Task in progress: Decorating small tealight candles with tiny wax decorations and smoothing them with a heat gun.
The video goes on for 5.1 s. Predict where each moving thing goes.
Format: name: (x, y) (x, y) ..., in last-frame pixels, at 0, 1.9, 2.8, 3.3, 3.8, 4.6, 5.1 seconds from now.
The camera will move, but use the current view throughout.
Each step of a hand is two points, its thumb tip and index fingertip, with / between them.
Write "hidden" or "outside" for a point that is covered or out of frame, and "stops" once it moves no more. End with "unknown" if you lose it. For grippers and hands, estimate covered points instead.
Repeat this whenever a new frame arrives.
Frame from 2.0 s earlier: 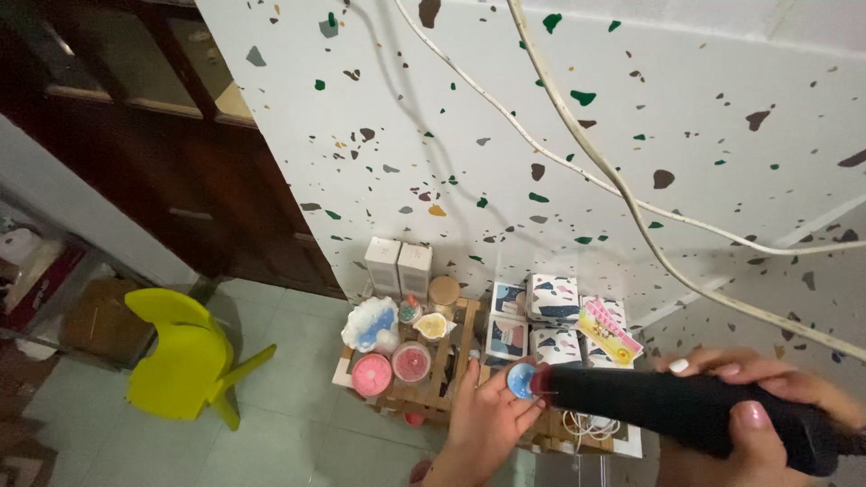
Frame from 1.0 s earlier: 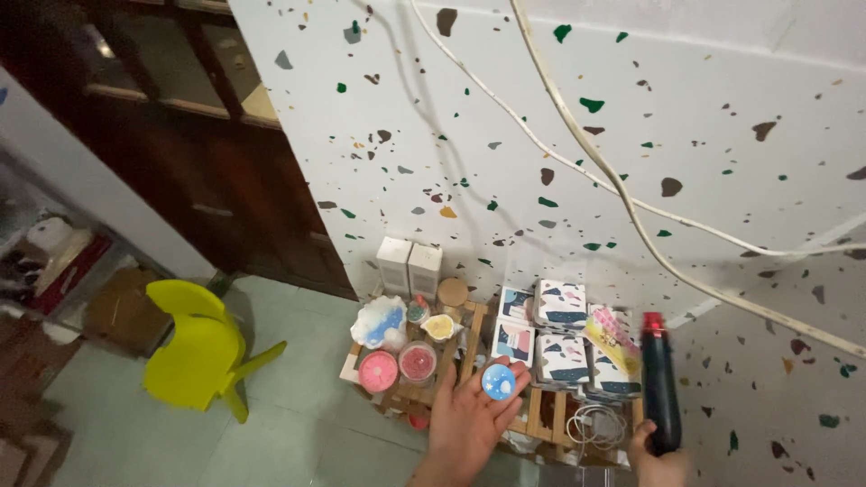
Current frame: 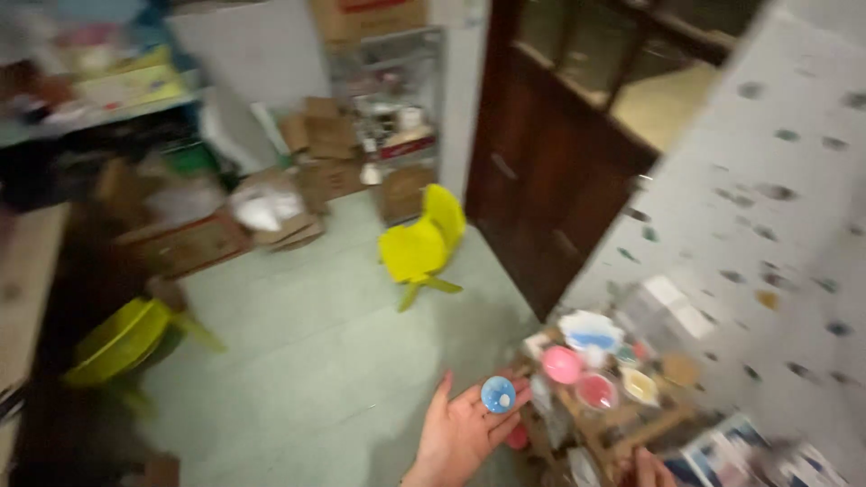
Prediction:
blue tealight candle with white decorations: (498, 395) outside outside outside outside hidden hidden
left hand: (447, 374)/(508, 379) outside outside outside outside unknown
right hand: (627, 442)/(609, 440) outside outside outside outside outside outside

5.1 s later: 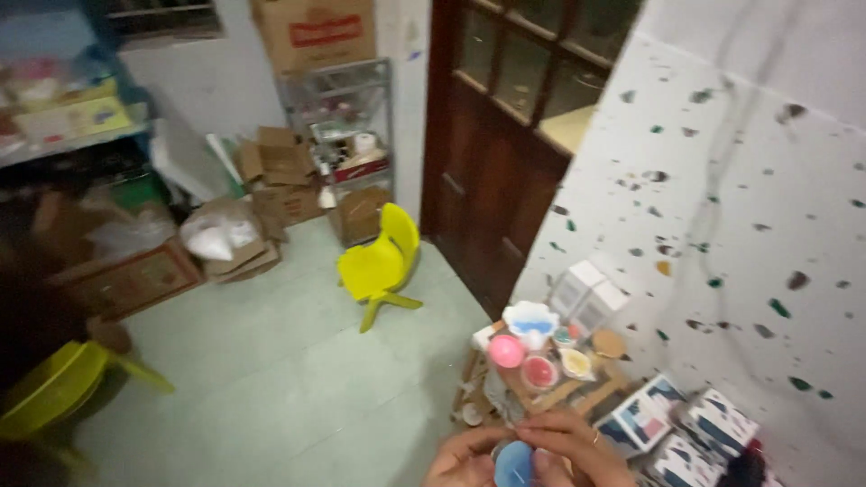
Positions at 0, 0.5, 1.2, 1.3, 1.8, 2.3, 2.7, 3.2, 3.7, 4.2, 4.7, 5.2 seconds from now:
black heat gun with red nozzle: (744, 468) (744, 468) (759, 453) (777, 465) outside outside (857, 224) (842, 226) (829, 229) (831, 228) (829, 231) (837, 234)
blue tealight candle: (514, 465) (578, 391) (610, 399) (602, 398) (605, 408) (614, 421) (615, 423) (610, 421) (607, 421) stops
left hand: (491, 463)/(511, 437) (559, 373)/(590, 380) (599, 377)/(626, 389) (591, 375)/(626, 386) (590, 380)/(624, 401) (598, 395)/(636, 415) (598, 401)/(632, 413) (594, 403)/(626, 416) (591, 402)/(622, 419) (586, 397)/(619, 415) stops
right hand: (538, 456)/(520, 444) (640, 476)/(623, 474) outside outside outside outside (845, 439)/outside (841, 430)/outside (833, 408)/outside stops

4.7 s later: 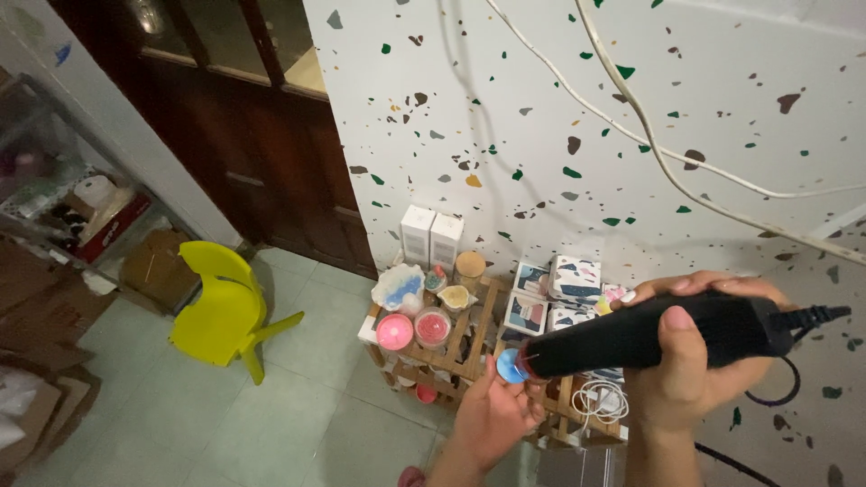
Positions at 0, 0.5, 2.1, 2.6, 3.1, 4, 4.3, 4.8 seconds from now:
blue tealight candle: (511, 365) (513, 366) (442, 400) outside outside hidden hidden hidden
left hand: (489, 359)/(521, 356) (489, 358)/(520, 358) (414, 405)/(450, 380) outside outside unknown

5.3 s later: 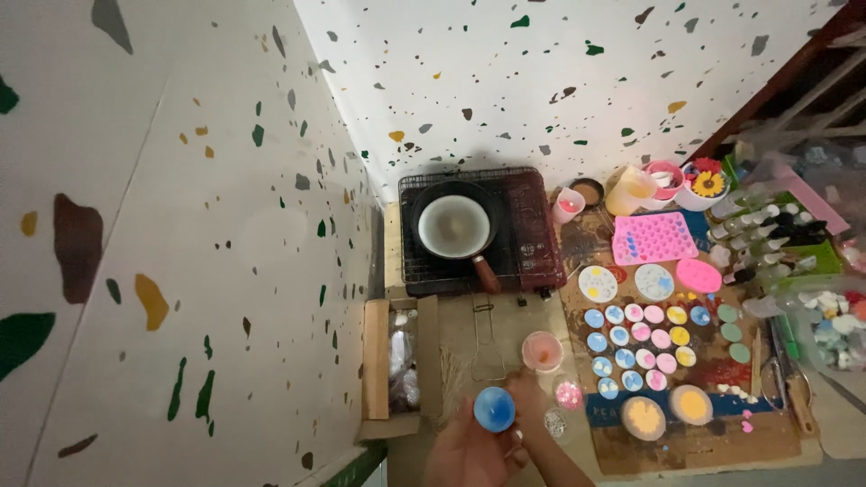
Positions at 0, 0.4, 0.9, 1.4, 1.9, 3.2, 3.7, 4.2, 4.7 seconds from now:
blue tealight candle: (494, 409) (483, 412) (483, 418) (493, 415) (524, 427) (526, 436) (514, 411) (522, 427) (524, 418)
tiny white wax shell decoration: hidden hidden hidden (529, 404) (546, 424) (532, 434) (518, 403) (527, 421) (529, 413)
left hand: (464, 398)/(507, 393) (460, 403)/(502, 397) (458, 403)/(502, 398) (465, 405)/(508, 400) (495, 410)/(532, 415) (498, 415)/(533, 419) (490, 410)/(519, 393) (500, 426)/(527, 409) (502, 416)/(530, 399)
right hand: (510, 383)/(513, 381) (524, 391)/(521, 388) (516, 403)/(520, 397) (532, 414)/(536, 412) (558, 445)/(552, 425) (544, 446)/(535, 438) (544, 433)/(539, 422) (512, 436)/(517, 420) (529, 435)/(540, 432)

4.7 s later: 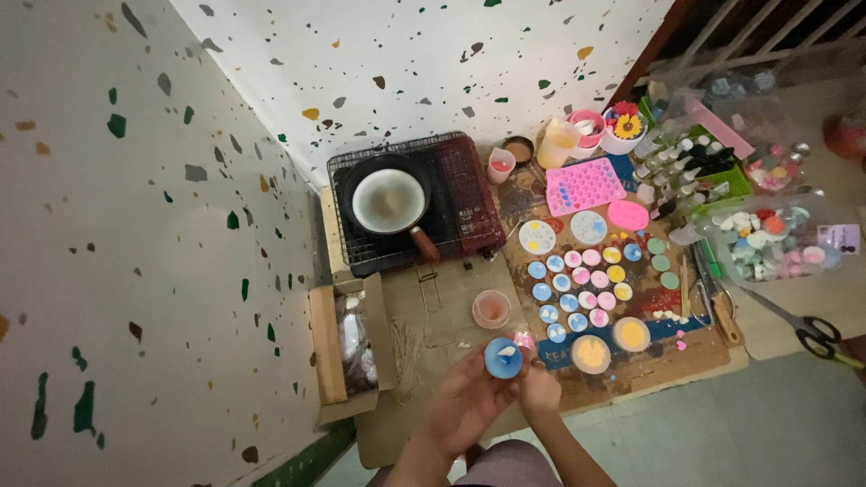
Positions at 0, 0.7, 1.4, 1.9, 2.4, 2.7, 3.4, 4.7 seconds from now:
blue tealight candle: (503, 357) (508, 362) (506, 353) (513, 361) (515, 366) (516, 368) (516, 369) (460, 344)
tiny white wax shell decoration: (507, 352) (512, 355) (510, 346) (517, 354) (520, 359) (522, 359) (520, 362) (461, 336)
left hand: (482, 357)/(508, 338) (484, 362)/(512, 343) (484, 357)/(510, 335) (492, 365)/(516, 340) (493, 369)/(519, 346) (495, 370)/(522, 346) (495, 373)/(520, 347) (446, 354)/(454, 322)
right hand: (520, 375)/(531, 370) (515, 379)/(521, 368) (522, 381)/(526, 362) (540, 385)/(537, 365) (536, 389)/(531, 369) (537, 396)/(536, 381) (536, 414)/(523, 388) (552, 357)/(553, 355)

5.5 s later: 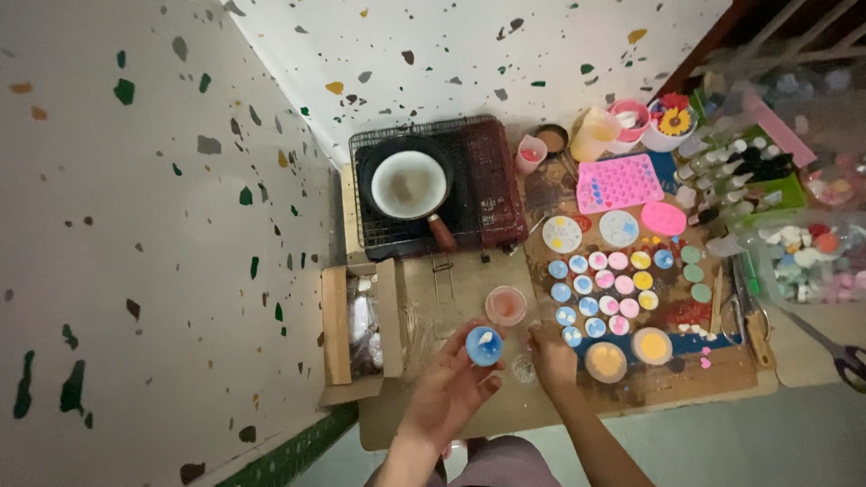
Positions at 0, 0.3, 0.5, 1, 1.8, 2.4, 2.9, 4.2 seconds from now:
blue tealight candle: (484, 345) (494, 349) (504, 348) (530, 353) (535, 362) (537, 369) (539, 370) (511, 358)
tiny white wax shell decoration: (486, 337) (496, 342) (506, 341) hidden hidden hidden (546, 364) (517, 352)
tiny round pale wax decoration: hidden hidden (550, 331) (524, 353) hidden hidden (532, 363) (503, 351)
left hand: (466, 350)/(480, 322) (475, 353)/(490, 326) (489, 354)/(500, 326) (515, 356)/(532, 328) (513, 359)/(532, 335) (515, 362)/(539, 343) (516, 362)/(541, 347) (488, 353)/(513, 334)
right hand: (533, 344)/(532, 333) (535, 348)/(537, 336) (556, 343)/(556, 333) (543, 371)/(527, 354) (546, 363)/(524, 351) (546, 364)/(531, 354) (546, 353)/(545, 344) (530, 339)/(529, 328)

